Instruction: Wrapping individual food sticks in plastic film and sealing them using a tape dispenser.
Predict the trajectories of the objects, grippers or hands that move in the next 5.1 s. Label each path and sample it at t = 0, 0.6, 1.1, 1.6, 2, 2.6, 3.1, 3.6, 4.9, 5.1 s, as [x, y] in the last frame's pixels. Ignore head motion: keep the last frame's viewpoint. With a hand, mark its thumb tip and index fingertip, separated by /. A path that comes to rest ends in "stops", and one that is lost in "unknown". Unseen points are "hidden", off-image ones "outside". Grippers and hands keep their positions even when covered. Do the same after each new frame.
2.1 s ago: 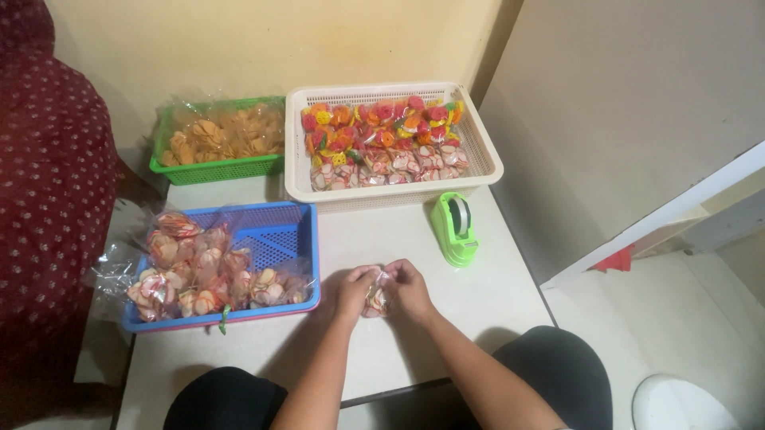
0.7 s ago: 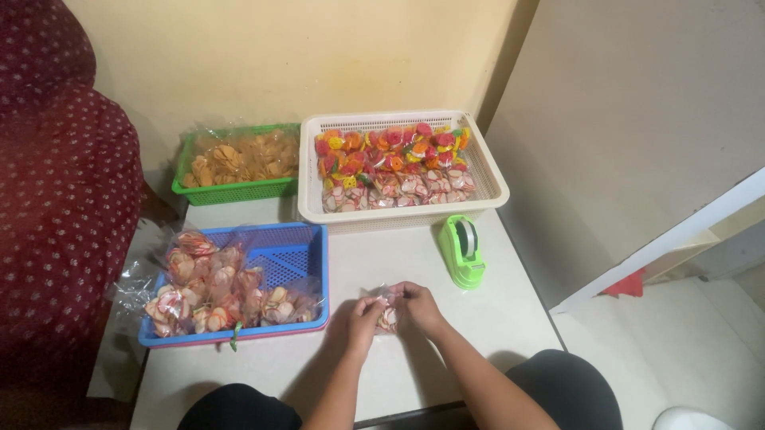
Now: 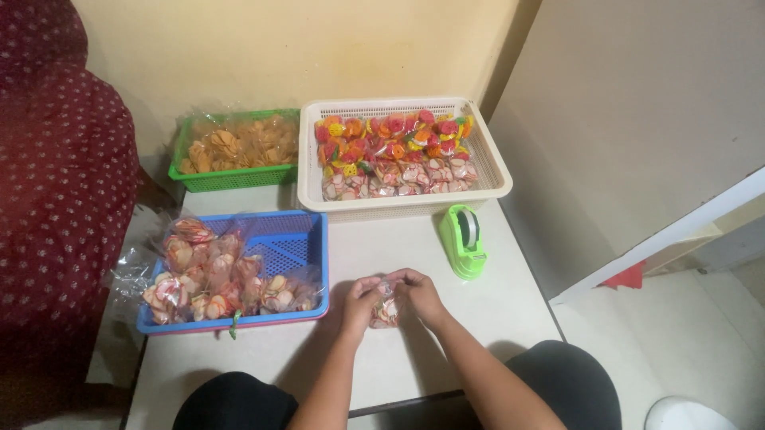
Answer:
clear packet of pink-and-white crackers: [385, 305] [384, 307] [386, 306] [381, 308] [380, 305] [381, 301] [382, 297] [380, 292] [382, 281] [383, 278]
left hand: [384, 290]/[379, 281] [382, 292]/[380, 286] [388, 294]/[382, 291] [378, 293]/[375, 290] [380, 293]/[377, 281] [379, 288]/[366, 287] [382, 293]/[374, 290] [380, 286]/[371, 283] [375, 277]/[371, 276] [375, 276]/[368, 275]
right hand: [394, 287]/[386, 280] [388, 291]/[385, 282] [392, 286]/[386, 278] [384, 307]/[378, 293] [389, 307]/[385, 298] [390, 303]/[385, 297] [404, 282]/[406, 274] [474, 253]/[477, 253] [404, 269]/[399, 269] [388, 269]/[383, 263]

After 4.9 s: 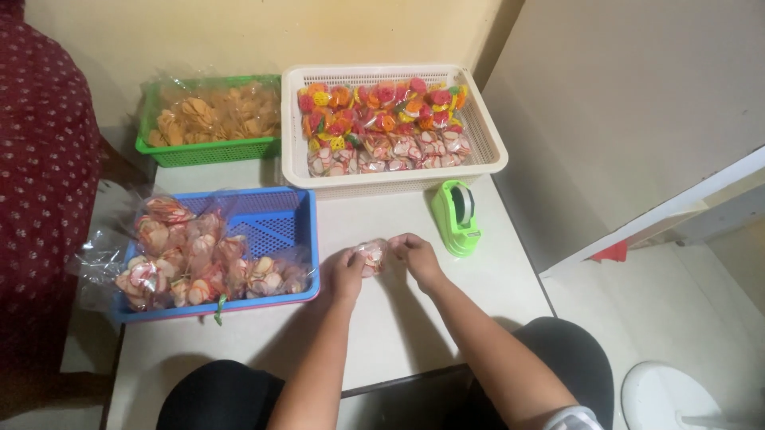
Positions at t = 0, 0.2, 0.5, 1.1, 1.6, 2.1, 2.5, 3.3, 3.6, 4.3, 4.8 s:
left hand: [363, 254]/[358, 253] [363, 253]/[355, 251] [365, 251]/[354, 250] [368, 253]/[358, 247] [377, 257]/[367, 254] [372, 253]/[357, 245] [378, 261]/[363, 255] stops
right hand: [393, 245]/[388, 244] [377, 246]/[371, 240] [379, 254]/[395, 230] [381, 248]/[396, 240] [369, 273]/[374, 254] [377, 266]/[378, 247] [379, 264]/[377, 253] [374, 260]/[375, 254] [378, 259]/[378, 258] [378, 254]/[376, 249] [382, 274]/[376, 264]

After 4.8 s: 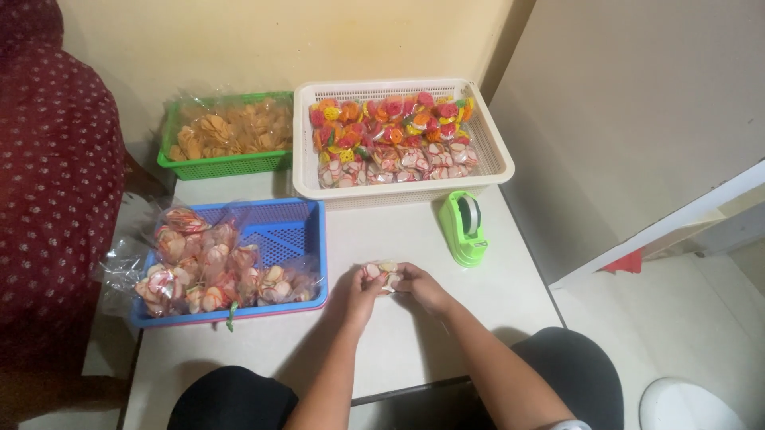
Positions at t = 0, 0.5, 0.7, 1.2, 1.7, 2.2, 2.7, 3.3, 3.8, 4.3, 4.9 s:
clear packet of pink-and-white crackers: [381, 276] [377, 284] [378, 289] [376, 213] [348, 174] [362, 169] [365, 171] [353, 155] stops
clear packet of pink-and-white crackers: [219, 236] [219, 236] [219, 236] [219, 236] [219, 236] [219, 236] [219, 236] [219, 236] [226, 236] [233, 235] [241, 217]
left hand: [388, 275]/[371, 269] [378, 278]/[359, 273] [386, 282]/[371, 278] [375, 210]/[350, 209] [342, 165]/[328, 171] [359, 171]/[344, 170] [360, 175]/[354, 158] [358, 168]/[351, 145] [259, 180]/[257, 171] [240, 219]/[244, 216] [245, 199]/[221, 196]
right hand: [391, 283]/[386, 273] [394, 276]/[401, 257] [394, 277]/[398, 269] [390, 211]/[394, 198] [372, 184]/[374, 162] [369, 185]/[376, 153] [420, 175]/[422, 154] [409, 167]/[408, 147] [314, 194]/[302, 183] [271, 219]/[267, 215] [258, 195]/[255, 180]

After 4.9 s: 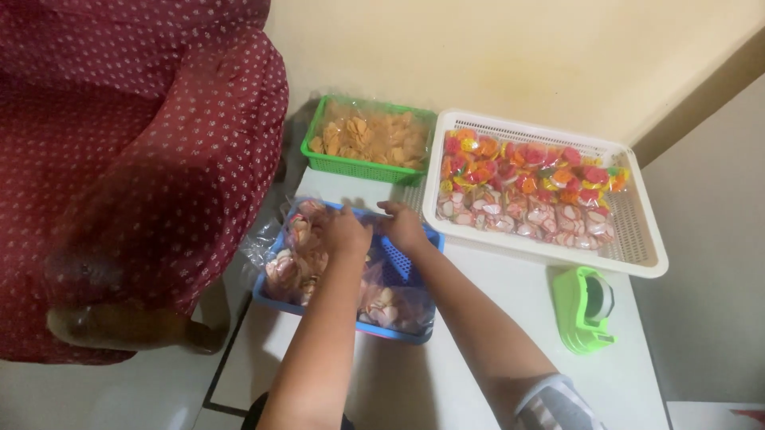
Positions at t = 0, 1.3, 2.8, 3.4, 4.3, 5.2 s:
clear packet of pink-and-white crackers: [362, 242] [403, 227] [489, 320] [482, 333] [483, 343] [483, 344]
left hand: [369, 225]/[347, 215] [389, 201]/[394, 198] [484, 298]/[483, 295] [473, 312]/[473, 308] [475, 315]/[473, 307] [474, 325]/[469, 318]
right hand: [379, 222]/[379, 206] [431, 209]/[430, 203] [510, 329]/[514, 302] [500, 320]/[494, 317] [494, 326]/[488, 322] [494, 324]/[490, 322]

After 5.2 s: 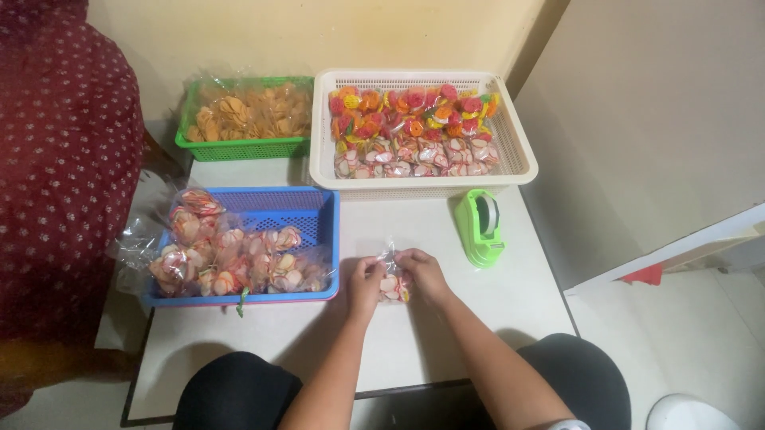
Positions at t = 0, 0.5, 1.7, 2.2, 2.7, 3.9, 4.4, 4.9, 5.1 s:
left hand: [385, 265]/[382, 261] [387, 271]/[380, 265] [392, 267]/[385, 262] [384, 254]/[382, 251] [386, 253]/[386, 249] [392, 267]/[385, 261] [389, 261]/[386, 255] [385, 263]/[386, 254] [400, 272]/[392, 265]

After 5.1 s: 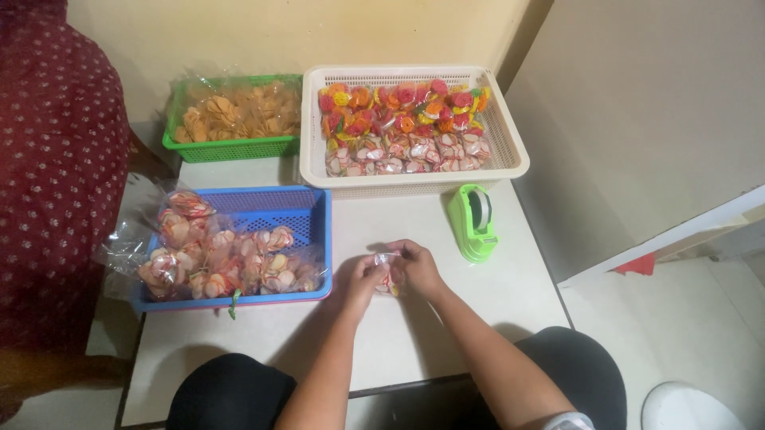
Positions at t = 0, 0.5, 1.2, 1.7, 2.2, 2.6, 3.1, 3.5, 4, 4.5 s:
clear packet of pink-and-white crackers: [387, 274] [381, 274] [379, 267] [381, 264] [381, 262] [380, 262] [380, 261] [380, 261] [380, 261] [375, 253]
left hand: [393, 267]/[385, 261] [377, 264]/[375, 258] [380, 262]/[373, 255] [377, 262]/[368, 252] [378, 267]/[366, 262] [383, 263]/[370, 258] [378, 265]/[365, 259] [378, 263]/[365, 258] [378, 265]/[366, 260] [376, 256]/[363, 255]
right hand: [394, 261]/[386, 249] [391, 271]/[381, 264] [389, 269]/[387, 263] [383, 262]/[387, 252] [446, 231]/[446, 220] [483, 233]/[491, 231] [492, 235]/[496, 232] [489, 247]/[490, 243] [483, 258]/[486, 255] [386, 250]/[379, 245]

